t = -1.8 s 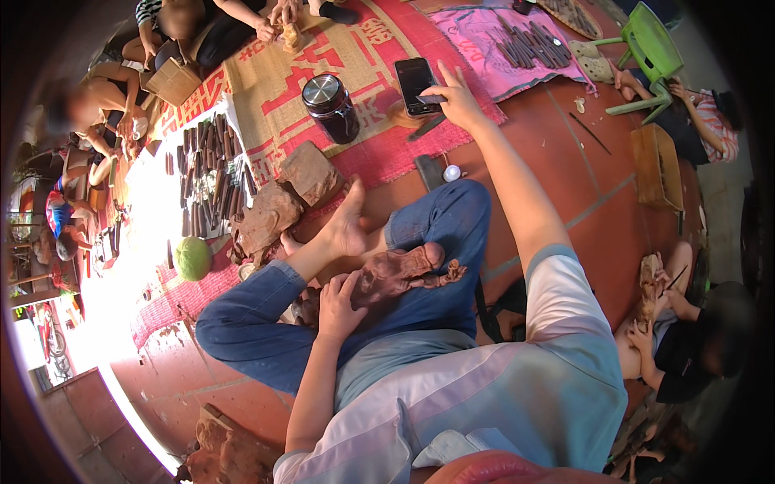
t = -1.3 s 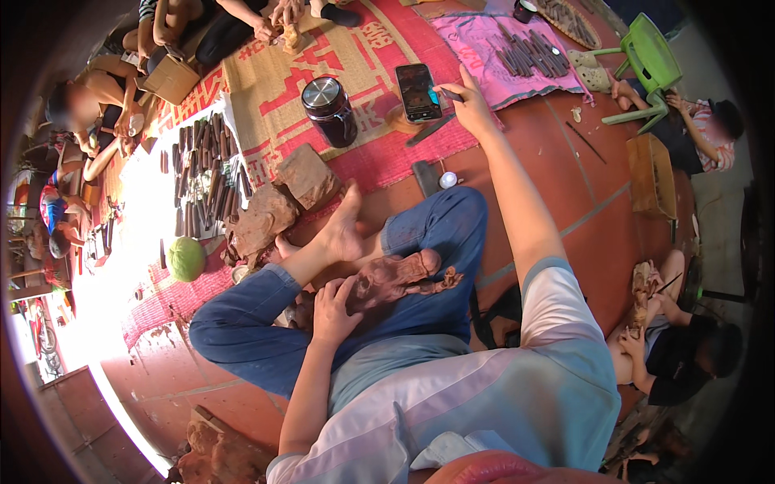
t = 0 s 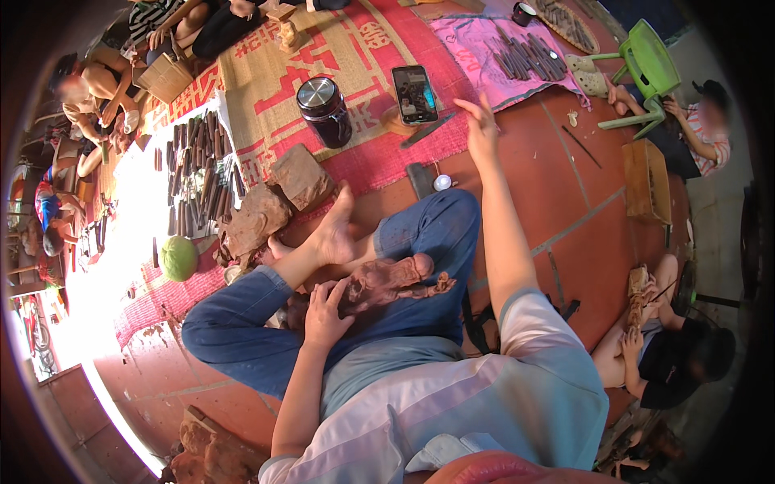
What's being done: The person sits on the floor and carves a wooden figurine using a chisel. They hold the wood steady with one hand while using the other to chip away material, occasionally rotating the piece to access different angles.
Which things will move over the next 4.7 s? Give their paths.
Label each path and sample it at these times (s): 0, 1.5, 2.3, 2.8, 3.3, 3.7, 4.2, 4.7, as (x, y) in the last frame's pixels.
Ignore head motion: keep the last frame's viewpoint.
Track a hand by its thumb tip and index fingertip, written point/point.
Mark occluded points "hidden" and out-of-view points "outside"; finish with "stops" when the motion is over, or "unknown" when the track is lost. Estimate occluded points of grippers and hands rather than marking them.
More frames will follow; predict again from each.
flat steel chisel: hidden hidden (441, 99) (491, 139) (542, 190) (513, 151) (472, 107) (521, 216)
right hand: (470, 116)/(459, 101) (460, 119)/(443, 107) (439, 101)/(423, 93) (482, 123)/(469, 109) (530, 183)/(521, 166) (456, 116)/(440, 104) (460, 111)/(448, 95) (534, 205)/(514, 193)

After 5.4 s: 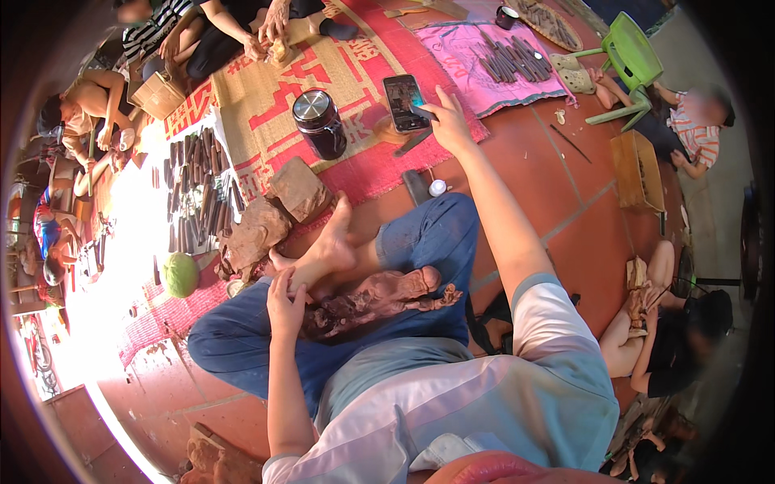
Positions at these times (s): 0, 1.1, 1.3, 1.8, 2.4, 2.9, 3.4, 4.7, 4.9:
flat steel chisel: (427, 114) (509, 218) (521, 172) (430, 110) (519, 171) (507, 177) (445, 106) hidden hidden
left hand: (305, 287)/(294, 269) (299, 267)/(296, 255) (302, 256)/(299, 254) (306, 255)/(303, 259) stops
right hand: (433, 117)/(419, 104) (513, 203)/(496, 200) (499, 167)/(488, 158) (436, 112)/(421, 101) (525, 150)/(514, 134) (503, 161)/(490, 153) (446, 109)/(426, 102) (435, 109)/(418, 98) (439, 111)/(422, 102)

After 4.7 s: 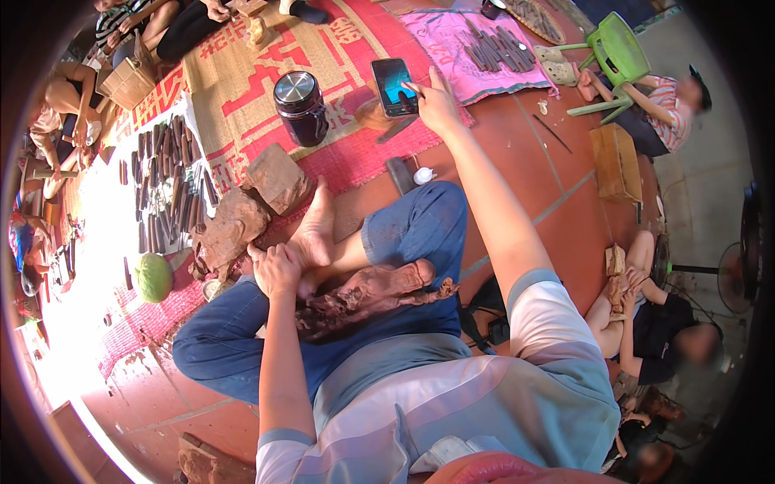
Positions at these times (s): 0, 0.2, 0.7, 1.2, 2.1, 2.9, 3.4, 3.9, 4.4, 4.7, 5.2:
flat steel chisel: hidden hidden hidden (497, 233) (461, 287) (453, 269) (452, 262) (451, 261) (443, 258) (446, 253) (437, 268)
left hand: (284, 247)/(281, 252) (286, 248)/(283, 253) (286, 246)/(282, 252) (286, 246)/(280, 241) (375, 312)/(363, 267) stops
right hand: (421, 96)/(405, 83) (426, 97)/(408, 88) (481, 128)/(469, 115) (480, 227)/(478, 223) (430, 284)/(434, 284) (427, 276)/(432, 275) (430, 275)/(431, 273) (424, 276)/(425, 274) (418, 275)/(421, 273) stops

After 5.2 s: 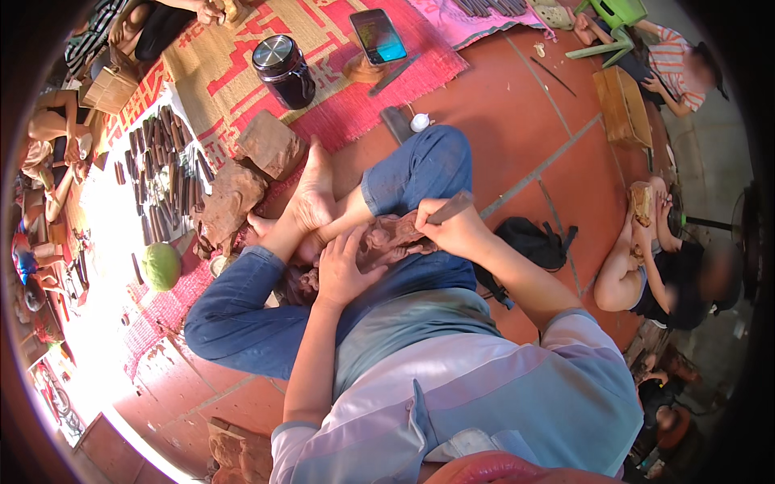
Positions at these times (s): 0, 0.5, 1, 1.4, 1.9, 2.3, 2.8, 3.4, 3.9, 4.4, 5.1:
flat steel chisel: (443, 214) (442, 221) (459, 204) (459, 194) (452, 199) (457, 189) (444, 197) (434, 196) (419, 202) (415, 194) (396, 206)
right hand: (423, 222)/(428, 222) (423, 221)/(429, 221) (428, 220)/(435, 219) (427, 217)/(434, 216) (427, 218)/(433, 217) (428, 211)/(431, 211) (422, 219)/(425, 217) (419, 216)/(421, 210) (413, 221)/(413, 217) (413, 225)/(409, 217) (407, 227)/(404, 220)

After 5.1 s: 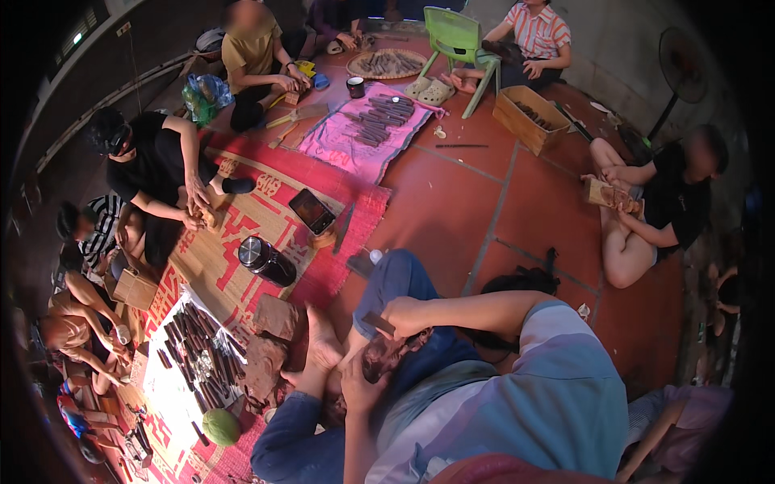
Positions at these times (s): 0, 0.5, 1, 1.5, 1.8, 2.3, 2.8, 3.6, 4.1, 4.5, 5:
reddish-brown carved wooden figurine: (374, 361) (377, 360) (377, 363) (374, 362) (376, 364) (376, 364) (374, 365) (372, 368) (370, 365) (371, 380) (335, 395)
flat steel chisel: (381, 325) (380, 309) (382, 306) (384, 307) (394, 301) (405, 308) (390, 257) (416, 257) (443, 302) (440, 335) (318, 347)
left hand: (388, 375)/(362, 349) (390, 374)/(364, 349) (388, 375)/(362, 349) (389, 371)/(363, 346) (388, 374)/(362, 348) (390, 372)/(364, 345) (390, 372)/(364, 346) (391, 374)/(365, 348) (382, 384)/(353, 361) (370, 394)/(340, 379) (342, 386)/(313, 389)
right hand: (397, 337)/(391, 332) (396, 334)/(391, 329) (397, 332)/(393, 328) (398, 333)/(394, 329) (398, 324)/(396, 322) (404, 328)/(404, 322) (388, 296)/(390, 292) (397, 273)/(394, 274) (428, 296)/(410, 293) (424, 330)/(401, 330) (293, 380)/(287, 383)

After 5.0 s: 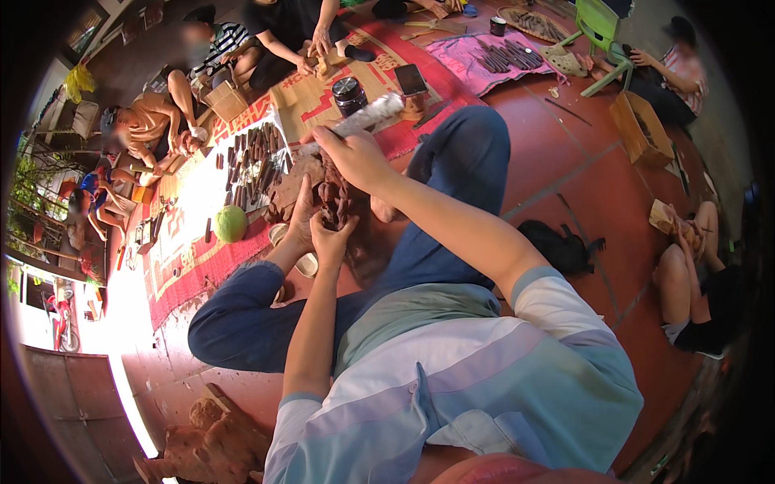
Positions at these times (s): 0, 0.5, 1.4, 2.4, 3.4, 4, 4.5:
reddish-brown carved wooden figurine: (340, 206) (345, 187) (347, 175) (360, 200) (359, 202) (359, 204) (357, 197)
flat steel chisel: (352, 123) (338, 83) (346, 100) (389, 151) (379, 175) (382, 172) (395, 127)
left hand: (353, 219)/(327, 212) (332, 194)/(321, 187) (344, 192)/(353, 193) (349, 192)/(358, 195) (350, 199)/(364, 203) (353, 201)/(360, 208) (343, 186)/(350, 190)
right hand: (316, 132)/(310, 144) (314, 94)/(305, 110) (328, 108)/(326, 122) (376, 149)/(367, 167) (368, 173)/(358, 193) (373, 177)/(371, 190) (379, 136)/(378, 141)

